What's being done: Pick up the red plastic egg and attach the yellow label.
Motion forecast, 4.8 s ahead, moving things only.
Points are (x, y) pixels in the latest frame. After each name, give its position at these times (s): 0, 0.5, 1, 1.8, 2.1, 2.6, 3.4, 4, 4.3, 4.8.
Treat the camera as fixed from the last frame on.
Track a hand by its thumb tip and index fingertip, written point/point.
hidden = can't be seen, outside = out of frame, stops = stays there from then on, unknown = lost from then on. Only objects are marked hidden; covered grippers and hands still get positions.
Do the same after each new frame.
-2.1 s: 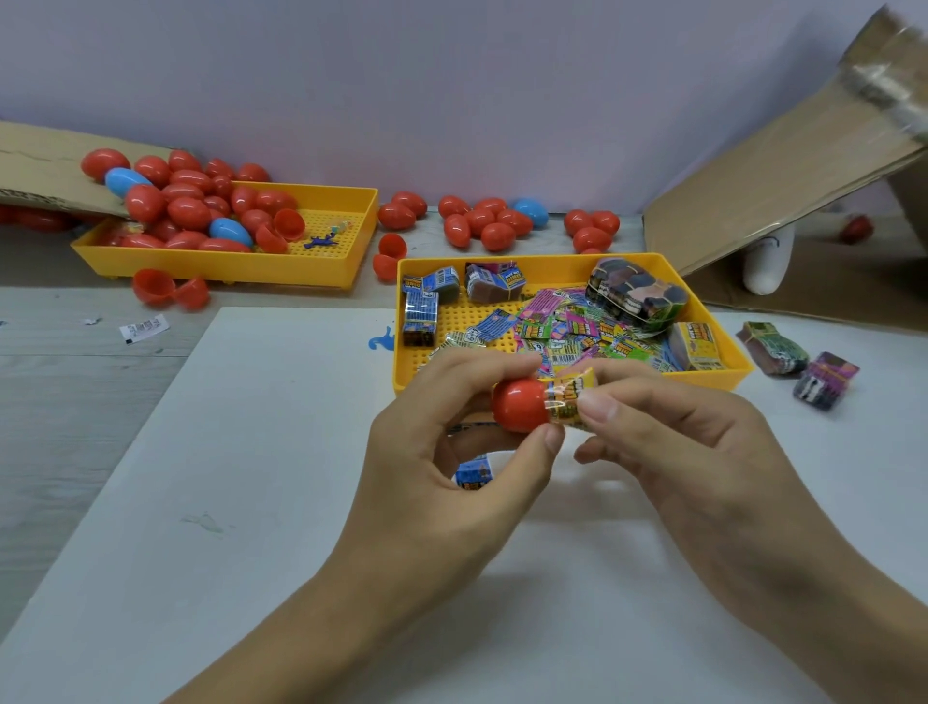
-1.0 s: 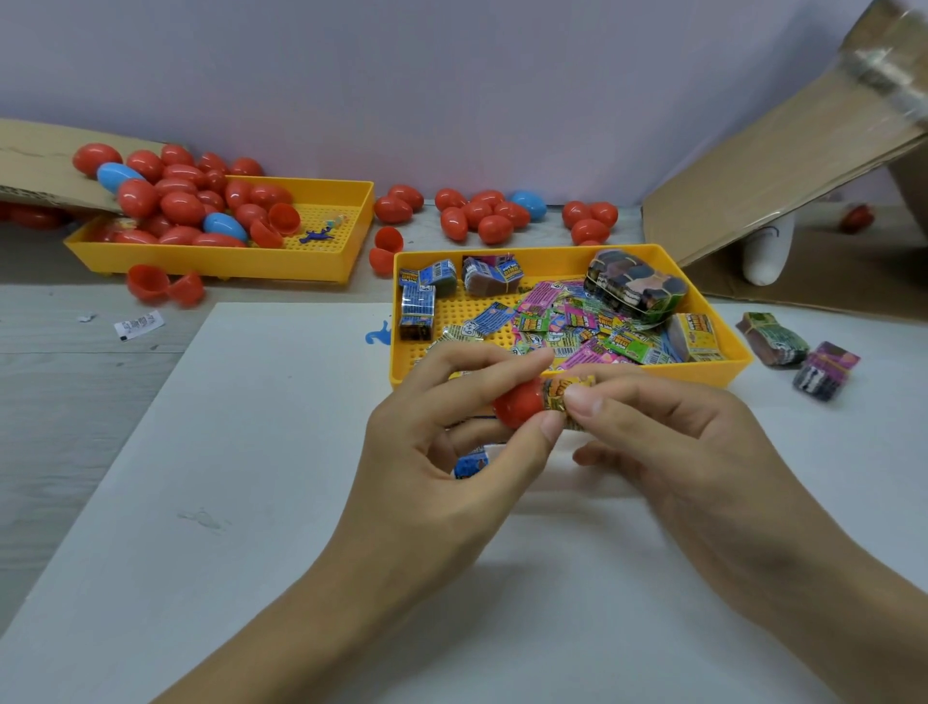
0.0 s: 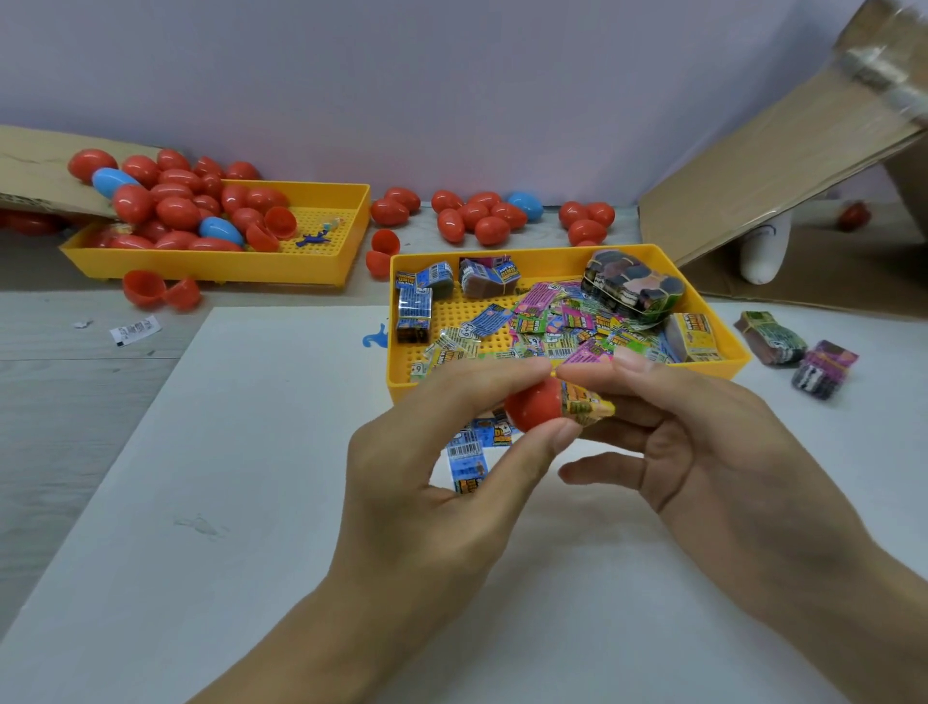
red plastic egg: (538, 405) (553, 414) (561, 416) (543, 395) (533, 408) (542, 406) (529, 401) stops
yellow label sleeve: (583, 404) (592, 424) (599, 426) (582, 403) (562, 400) (608, 393) (571, 394) (574, 394) (573, 402) (571, 402)
left hand: (564, 420)/(547, 356) (577, 431)/(548, 350) (568, 445)/(549, 378) (563, 425)/(546, 360) (570, 438)/(528, 377) (569, 438)/(551, 366) (546, 428)/(542, 376) (552, 430)/(543, 373) (552, 441)/(550, 384) (550, 435)/(551, 383)
right hand: (617, 366)/(550, 370) (604, 390)/(541, 393) (594, 399)/(538, 396) (604, 363)/(553, 387) (578, 398)/(565, 402) (638, 385)/(600, 384) (588, 427)/(557, 413) (602, 429)/(571, 411) (594, 413)/(548, 415) (594, 408)/(544, 411)

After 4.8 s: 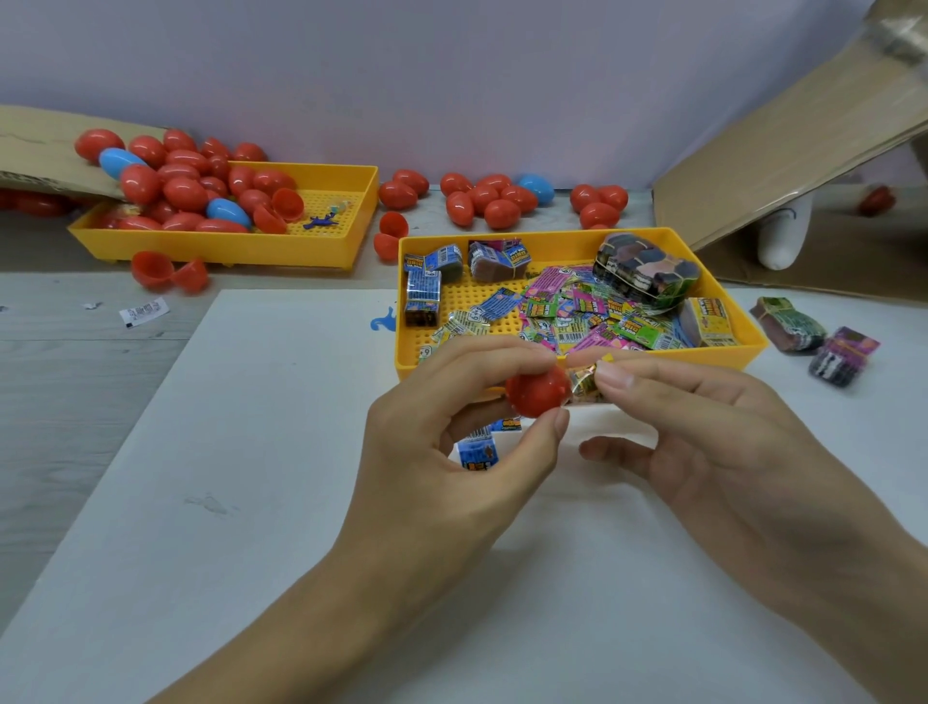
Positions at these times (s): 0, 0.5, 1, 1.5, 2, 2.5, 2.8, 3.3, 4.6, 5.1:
red plastic egg: (538, 389) (536, 393) (527, 386) (546, 389) (573, 401) (577, 398) (581, 390) (578, 393) (581, 400) (601, 413)
yellow label sleeve: (584, 383) (578, 383) (577, 385) (591, 390) (613, 417) (617, 416) (620, 416) (615, 416) (605, 423) (613, 419)
left hand: (561, 418)/(564, 364) (572, 420)/(562, 365) (553, 408)/(549, 359) (562, 411)/(552, 339) (576, 419)/(583, 340) (587, 427)/(569, 350) (580, 412)/(578, 335) (579, 415)/(564, 329) (570, 407)/(567, 344) (590, 424)/(581, 350)
right hand: (609, 389)/(555, 393) (608, 402)/(565, 400) (595, 379)/(595, 380) (639, 359)/(566, 371) (609, 383)/(558, 377) (608, 380)/(563, 379) (611, 375)/(561, 378) (617, 375)/(557, 375) (595, 377)/(554, 375) (618, 376)/(566, 371)

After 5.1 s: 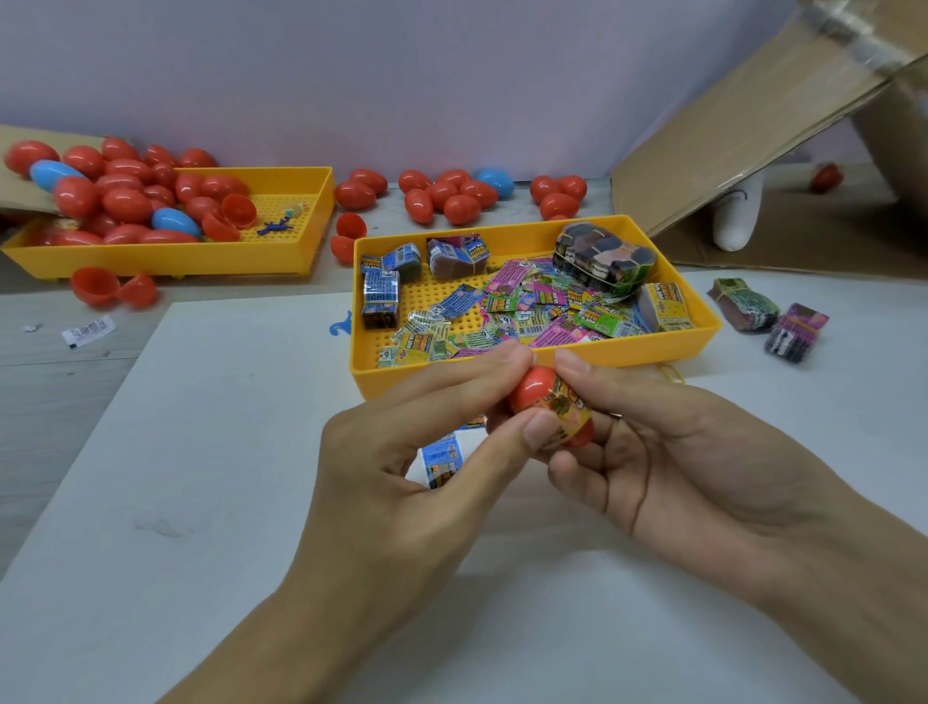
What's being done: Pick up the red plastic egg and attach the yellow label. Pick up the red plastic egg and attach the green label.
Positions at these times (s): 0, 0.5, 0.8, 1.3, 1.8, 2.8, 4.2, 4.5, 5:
red plastic egg: (550, 406) (534, 393) (516, 420) (517, 376) (519, 392) hidden hidden hidden hidden
yellow label sleeve: (561, 412) (548, 400) (511, 421) (514, 375) (524, 392) hidden hidden hidden hidden
red plastic egg: hidden hidden hidden hidden hidden hidden (291, 134) (516, 309) (520, 379)
left hand: (539, 419)/(527, 344) (513, 400)/(526, 351) (495, 376)/(528, 385) (523, 437)/(501, 310) (537, 433)/(481, 287) (516, 420)/(492, 350) (303, 148)/(291, 116) (532, 349)/(516, 276) (495, 339)/(494, 357)
right hand: (562, 369)/(514, 367) (537, 366)/(510, 378) (496, 465)/(491, 365) (522, 417)/(522, 347) (544, 379)/(511, 368) (543, 333)/(522, 319) (512, 353)/(480, 345) (556, 285)/(517, 391) (525, 307)/(514, 355)

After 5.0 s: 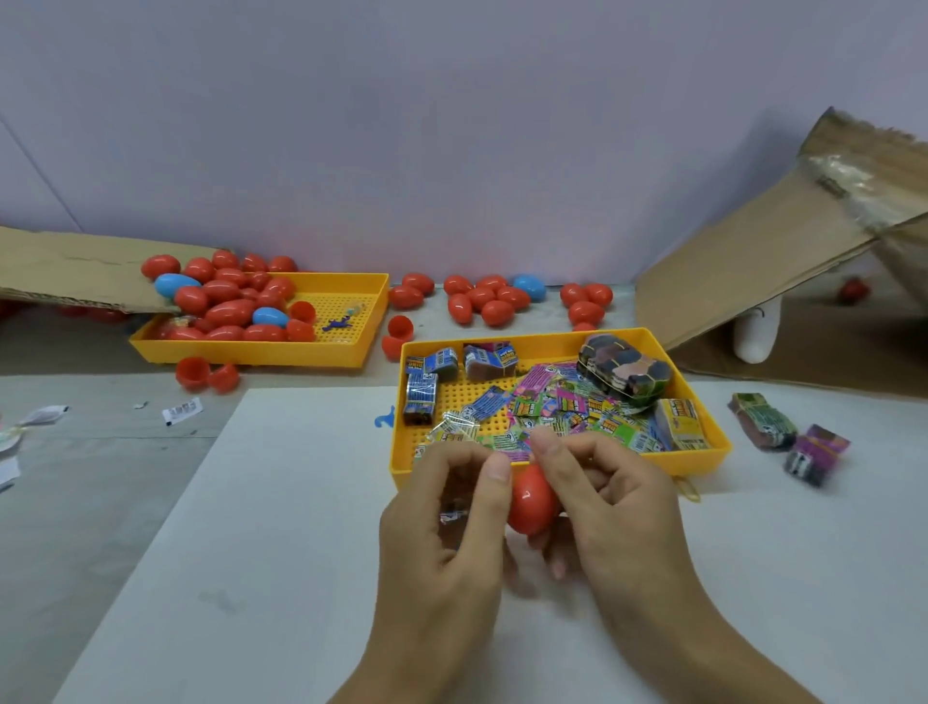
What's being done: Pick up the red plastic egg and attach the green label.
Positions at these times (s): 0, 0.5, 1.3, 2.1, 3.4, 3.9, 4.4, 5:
red plastic egg: (532, 498) (525, 491) (497, 480) (498, 485) (492, 471) (498, 488) (468, 498) (467, 489)
green label sleeve: (619, 430) (619, 430) (619, 430) (619, 430) (619, 430) (619, 430) (614, 441) (606, 457)
left hand: (510, 464)/(511, 476) (515, 491)/(519, 452) (497, 470)/(503, 462) (478, 453)/(508, 471) (501, 486)/(493, 416) (510, 511)/(512, 449) (533, 517)/(489, 471) (502, 503)/(516, 464)
right hand: (538, 436)/(530, 471) (540, 432)/(530, 490) (520, 511)/(511, 492) (506, 524)/(521, 487) (514, 517)/(501, 450) (559, 460)/(610, 433) (579, 478)/(586, 466) (609, 454)/(627, 424)

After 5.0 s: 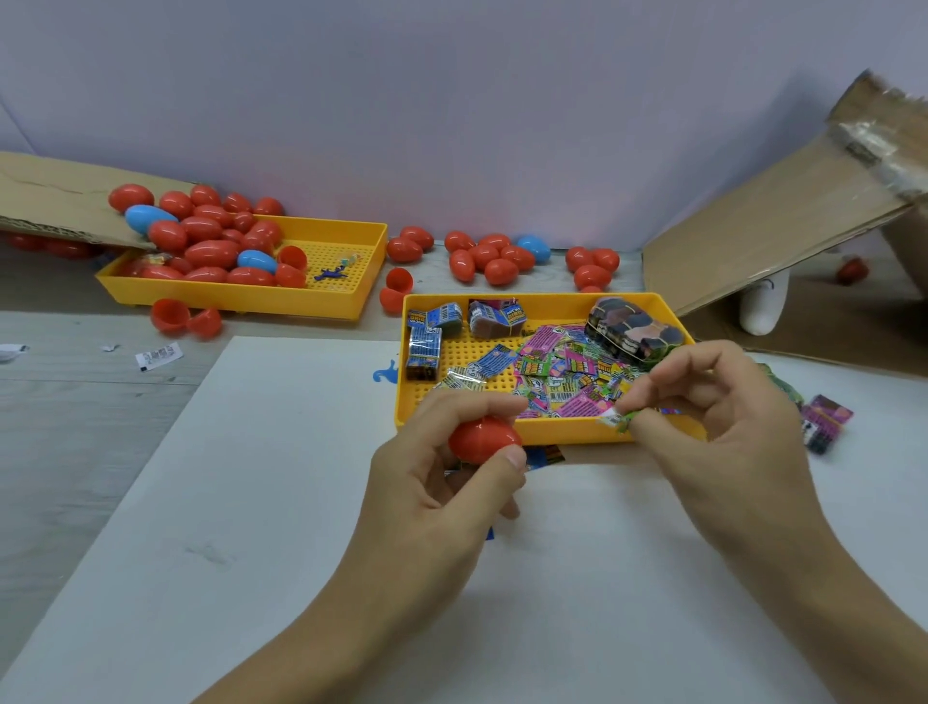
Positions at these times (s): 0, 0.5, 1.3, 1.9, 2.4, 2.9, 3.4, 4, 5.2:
red plastic egg: (484, 441) (475, 460) (472, 470) (459, 458) (463, 453) (498, 440) (506, 441) (515, 450) (523, 435)
green label sleeve: (619, 418) (551, 450) (559, 441) (547, 438) (538, 455) (554, 450) (568, 433) (561, 443) (563, 442)
left hand: (521, 457)/(539, 417) (556, 456)/(550, 447) (554, 465)/(541, 467) (533, 453)/(520, 461) (525, 456)/(517, 435) (535, 462)/(480, 359) (542, 458)/(543, 390) (539, 473)/(559, 392) (544, 458)/(532, 389)
right hand: (624, 414)/(651, 381) (556, 465)/(567, 393) (543, 456)/(530, 443) (566, 491)/(543, 439) (556, 467)/(544, 475) (558, 440)/(550, 446) (597, 423)/(559, 426) (579, 432)/(526, 441) (606, 404)/(544, 417)

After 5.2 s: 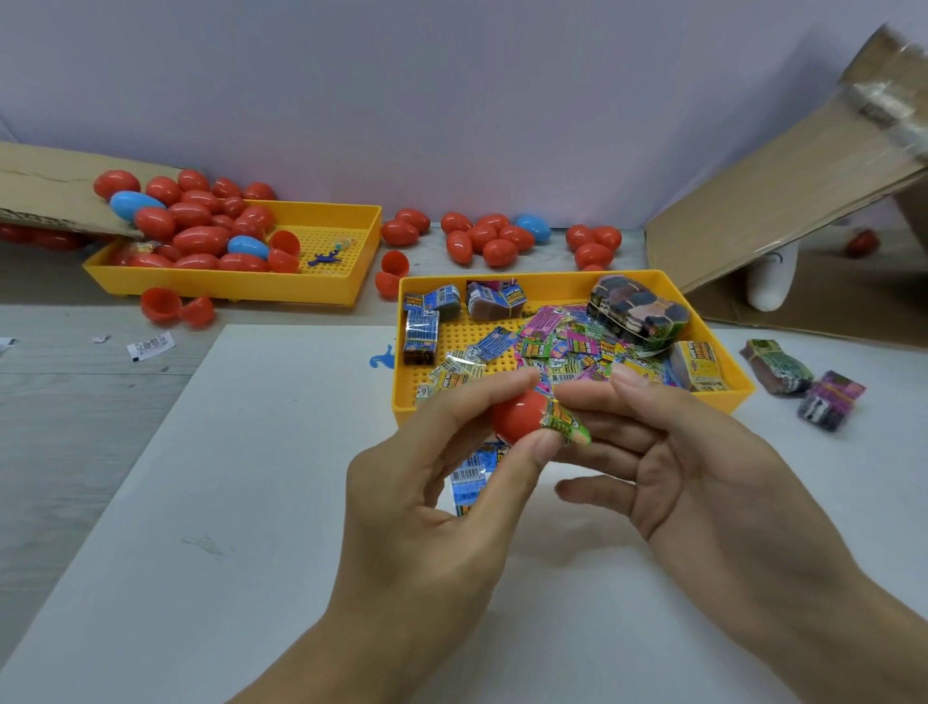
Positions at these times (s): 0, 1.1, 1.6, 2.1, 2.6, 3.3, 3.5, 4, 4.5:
red plastic egg: (523, 417) (553, 425) (567, 428) (568, 436) (570, 421) (557, 412) (549, 440) (534, 415) outside
green label sleeve: (566, 422) (587, 434) (590, 436) (586, 443) (586, 421) (558, 411) (546, 446) (555, 415) outside
left hand: (546, 440)/(532, 369) (562, 453)/(547, 367) (560, 457)/(555, 368) (566, 453)/(570, 372) (536, 425)/(548, 383) (537, 433)/(538, 346) (535, 415)/(549, 398) (541, 454)/(494, 340) (532, 444)/(481, 367)
right hand: (610, 382)/(545, 397) (593, 414)/(537, 422) (590, 411)/(536, 415) (601, 422)/(540, 416) (548, 456)/(586, 343) (541, 445)/(544, 388) (538, 478)/(525, 416) (575, 436)/(549, 390) outside

